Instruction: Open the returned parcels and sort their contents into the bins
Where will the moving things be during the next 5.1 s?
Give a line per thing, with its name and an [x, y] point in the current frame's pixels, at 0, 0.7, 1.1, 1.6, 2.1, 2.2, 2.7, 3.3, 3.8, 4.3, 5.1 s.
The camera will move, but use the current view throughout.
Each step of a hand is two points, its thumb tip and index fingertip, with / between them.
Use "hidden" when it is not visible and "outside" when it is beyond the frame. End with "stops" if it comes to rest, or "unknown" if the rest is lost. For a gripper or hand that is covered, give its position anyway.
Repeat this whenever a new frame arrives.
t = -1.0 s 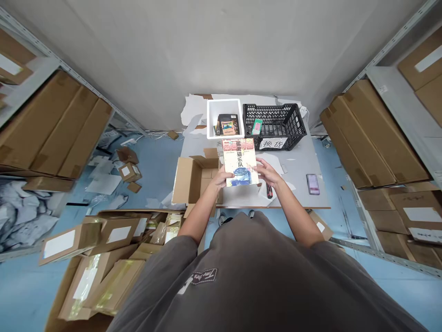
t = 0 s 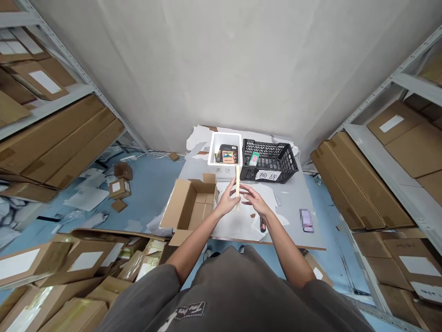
cream illustrated book: [238, 181] [236, 194] [236, 174] [230, 155] stops
open cardboard box: [193, 207] [193, 207] [193, 207] [193, 207] [193, 207] [193, 207] [193, 207] [193, 207] [193, 207] [200, 207] [286, 208]
translucent white wrapping: hidden hidden hidden hidden [231, 206] [231, 206] [236, 208] [245, 232] [209, 217] [189, 219] [278, 225]
left hand: [244, 199]/[239, 176] [224, 203]/[222, 182] [219, 177]/[220, 163] [217, 146]/[211, 140] [229, 175]/[228, 167] [233, 184]/[232, 174] [237, 234]/[236, 221] [239, 229]/[239, 228] [206, 216]/[209, 207] [186, 243]/[189, 231] [259, 240]/[263, 240]
right hand: [242, 196]/[239, 186] [243, 199]/[245, 191] [241, 173]/[242, 169] [243, 144]/[243, 143] [252, 174]/[251, 172] [253, 184]/[253, 181] [241, 236]/[245, 222] [246, 228]/[248, 210] [204, 210]/[209, 201] [198, 220]/[196, 210] [284, 257]/[293, 241]

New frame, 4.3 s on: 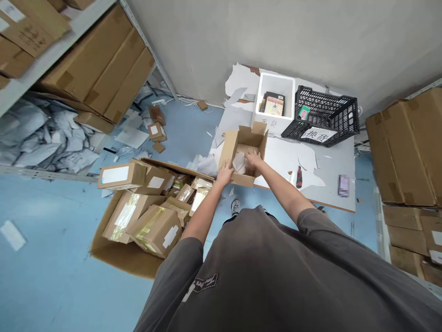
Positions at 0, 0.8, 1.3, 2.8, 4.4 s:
open cardboard box: [244, 154] [342, 167] outside hidden hidden
translucent white wrapping: [240, 161] [336, 179] [440, 309] hidden hidden
left hand: [232, 182]/[234, 173] [307, 189]/[311, 189] [392, 285]/[395, 289] [201, 238]/[190, 226] [174, 242]/[151, 244]
right hand: [244, 165]/[242, 155] [327, 207]/[339, 196] [409, 325]/[428, 331] [233, 218]/[228, 199] [177, 235]/[146, 234]

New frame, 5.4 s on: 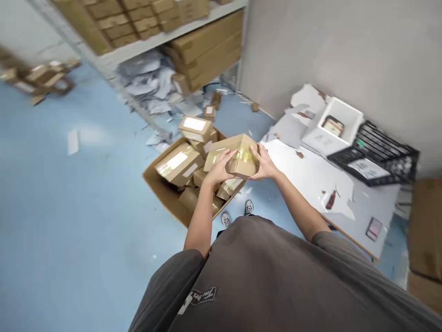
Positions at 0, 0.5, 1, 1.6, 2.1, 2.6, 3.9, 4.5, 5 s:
oblong parcel with yellowish tape: [233, 157] [311, 161] [321, 165] [315, 165] [315, 160] [330, 161] [325, 157] [330, 154] [329, 161]
left hand: [236, 177]/[237, 151] [303, 178]/[318, 164] [310, 180]/[316, 172] [301, 168]/[302, 156] [298, 179]/[304, 168] [318, 155]/[320, 143] [313, 158]/[310, 144] [314, 161]/[314, 151] [316, 157]/[313, 144]
right hand: [248, 179]/[250, 145] [304, 186]/[324, 165] [323, 186]/[331, 175] [315, 180]/[323, 176] [303, 184]/[312, 173] [332, 165]/[344, 157] unknown

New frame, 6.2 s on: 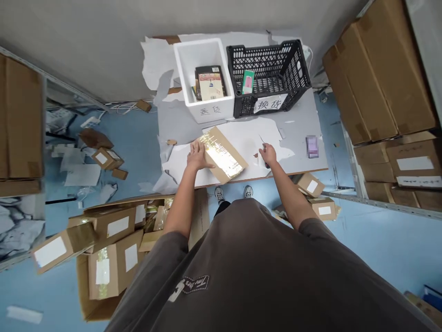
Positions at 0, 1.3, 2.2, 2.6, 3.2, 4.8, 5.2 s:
red and black utility knife: [265, 155] hidden [249, 171] [256, 158] [247, 146] [253, 162] [255, 157]
left hand: [218, 168]/[203, 142] [225, 163]/[208, 143] [222, 164]/[205, 144] [224, 172]/[233, 158] [232, 180]/[234, 161] [235, 163]/[232, 149] [236, 164]/[233, 150]
right hand: [259, 149]/[260, 144] [207, 149]/[213, 142] [251, 174]/[254, 176] [245, 158]/[254, 155] [240, 150]/[244, 148] [249, 163]/[251, 161] [253, 158]/[254, 157]

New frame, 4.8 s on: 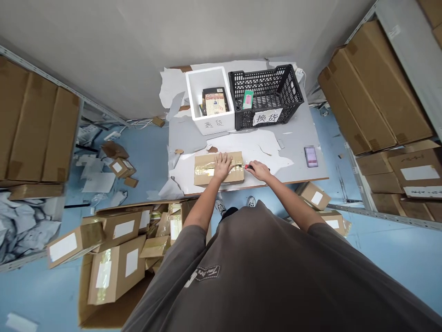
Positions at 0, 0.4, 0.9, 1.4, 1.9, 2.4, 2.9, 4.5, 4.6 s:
red and black utility knife: [250, 168] [253, 164] [246, 152] [240, 140] [238, 154] [253, 166] [255, 172] [250, 166] [250, 166]
left hand: [235, 170]/[232, 157] [235, 171]/[233, 158] [226, 169]/[220, 154] [217, 177]/[216, 170] [218, 183]/[227, 176] [231, 184]/[234, 165] [233, 185]/[234, 166] [235, 169]/[232, 161] [235, 169]/[232, 162]

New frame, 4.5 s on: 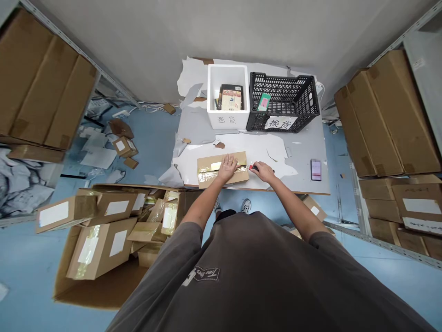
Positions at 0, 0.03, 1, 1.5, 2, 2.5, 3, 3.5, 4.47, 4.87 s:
oblong parcel with yellowish tape: [222, 170] [222, 170] [224, 168] [233, 164] [229, 159] [222, 163] [220, 159] [211, 159] [215, 162] [216, 159]
red and black utility knife: [254, 168] [254, 168] [253, 151] [253, 142] [249, 166] [248, 162] [245, 169] [232, 168] hidden hidden
left hand: [239, 168]/[238, 160] [239, 168]/[238, 160] [222, 170]/[217, 156] [234, 176]/[222, 165] [226, 172]/[211, 161] [210, 167]/[212, 167] [214, 172]/[212, 165] [205, 170]/[196, 164] [215, 164]/[207, 144] [212, 167]/[205, 145]

